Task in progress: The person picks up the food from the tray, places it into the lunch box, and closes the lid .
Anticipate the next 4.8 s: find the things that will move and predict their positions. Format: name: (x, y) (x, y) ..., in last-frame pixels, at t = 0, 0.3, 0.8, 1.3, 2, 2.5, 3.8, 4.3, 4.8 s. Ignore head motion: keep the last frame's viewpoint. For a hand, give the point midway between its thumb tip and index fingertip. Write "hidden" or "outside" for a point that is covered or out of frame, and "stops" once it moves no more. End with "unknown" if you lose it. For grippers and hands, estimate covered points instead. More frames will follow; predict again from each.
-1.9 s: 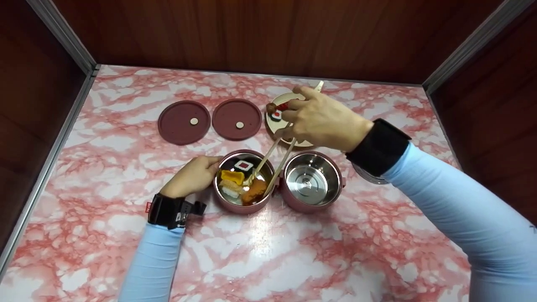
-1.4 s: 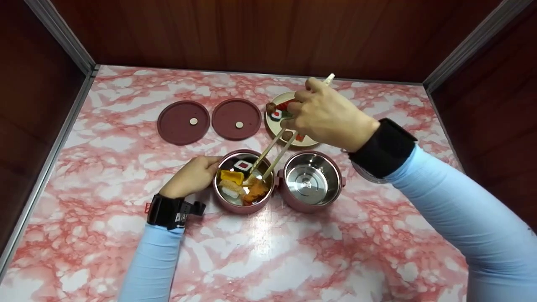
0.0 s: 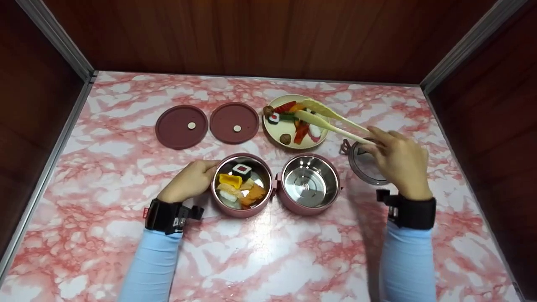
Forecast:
pale yellow tongs: (342, 126) (351, 134) (347, 141) (345, 143) (343, 143) (348, 142) (304, 174) (298, 166) (291, 153)
purple and white nigiri sushi: (315, 131) (315, 131) (315, 131) (315, 131) (314, 135) (315, 132) (250, 164) (254, 179) (250, 179)
right hand: (369, 134) (376, 143) (367, 152) (363, 154) (361, 158) (367, 155) (330, 177) (320, 154) (309, 141)

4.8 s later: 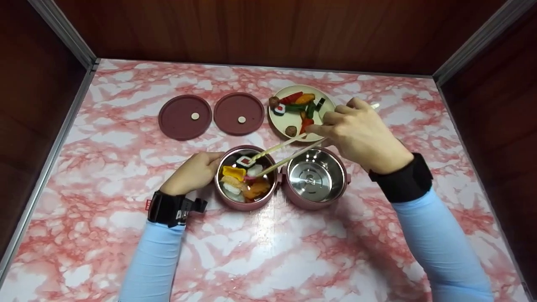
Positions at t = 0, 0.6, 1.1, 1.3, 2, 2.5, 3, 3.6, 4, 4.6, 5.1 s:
pale yellow tongs: (298, 146) (290, 156) (288, 165) (291, 163) (300, 159) (293, 159) (290, 159) (315, 143) (345, 130) (332, 136) (328, 139)
right hand: (317, 134) (309, 142) (307, 155) (312, 151) (322, 148) (314, 152) (309, 148) (340, 140) (373, 139) (356, 140) (349, 143)

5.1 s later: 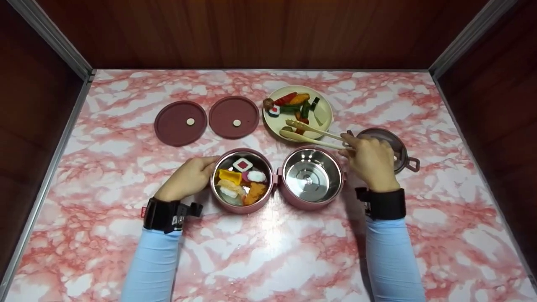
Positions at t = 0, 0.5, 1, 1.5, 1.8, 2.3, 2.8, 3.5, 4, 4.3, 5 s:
pale yellow tongs: (323, 138) (323, 136) (327, 131) (289, 175) (281, 185) (283, 177) (324, 141) (342, 131) stops
pink steel-lined lunch box bowl: (242, 180) (242, 180) (242, 180) (242, 180) (242, 180) (242, 180) (242, 180) (235, 179) (229, 176) (220, 171) (217, 170)
brown meatball: (287, 131) (289, 128) (288, 117) (242, 176) (231, 190) (224, 196) stops
left hand: (226, 158) (226, 158) (227, 158) (228, 157) (229, 158) (229, 157) (228, 158) (222, 156) (211, 151) (201, 148) (284, 160)
right hand: (344, 141) (344, 139) (353, 137) (318, 172) (307, 182) (311, 175) (352, 146) (366, 138) (360, 141) stops

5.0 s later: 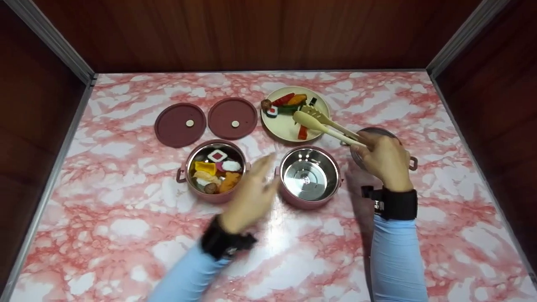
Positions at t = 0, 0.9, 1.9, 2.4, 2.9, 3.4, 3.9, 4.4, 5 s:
pale yellow tongs: (336, 130) (324, 126) (301, 112) (315, 120) (350, 154) (331, 170) (325, 166) (344, 156) (356, 117)
brown meatball: (266, 105) (266, 105) (267, 101) (276, 101) (302, 147) (287, 171) (284, 170) (288, 180) (288, 180)
right hand: (357, 137) (345, 132) (321, 118) (337, 125) (380, 154) (358, 167) (347, 163) (368, 156) (378, 127)

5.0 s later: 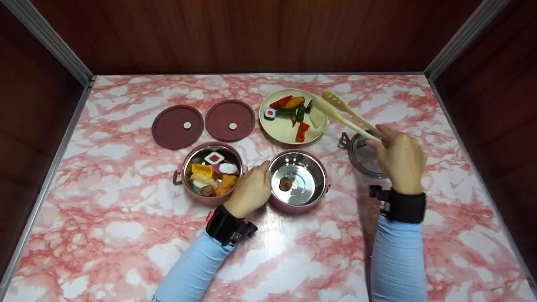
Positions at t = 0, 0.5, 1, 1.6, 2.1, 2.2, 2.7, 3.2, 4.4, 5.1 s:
pale yellow tongs: (353, 120) (334, 119) (335, 124) (339, 123) (350, 124) (354, 127) (353, 153) (342, 170) (344, 172) (349, 143)
sushi roll with green center: (309, 106) (309, 106) (312, 104) (313, 103) (314, 106) (316, 108) (307, 140) (296, 164) (298, 175) (300, 179)
right hand: (376, 130) (356, 131) (357, 134) (363, 133) (380, 134) (385, 137) (387, 157) (372, 168) (374, 170) (379, 146)

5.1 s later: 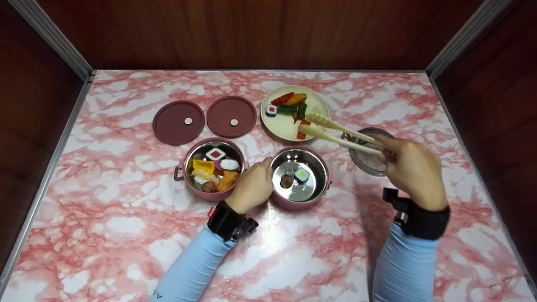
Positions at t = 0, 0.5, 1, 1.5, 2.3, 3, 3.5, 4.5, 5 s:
pale yellow tongs: (351, 140) (344, 136) (331, 137) (321, 141) (327, 137) (358, 139) (348, 161) (359, 137) (364, 109)
flat red food slice: (303, 129) (303, 129) (303, 129) (303, 129) (284, 125) (299, 115) (292, 161) (293, 166) (293, 166)
right hand: (381, 143) (368, 142) (354, 140) (346, 144) (353, 140) (386, 143) (381, 156) (393, 139) (387, 124)

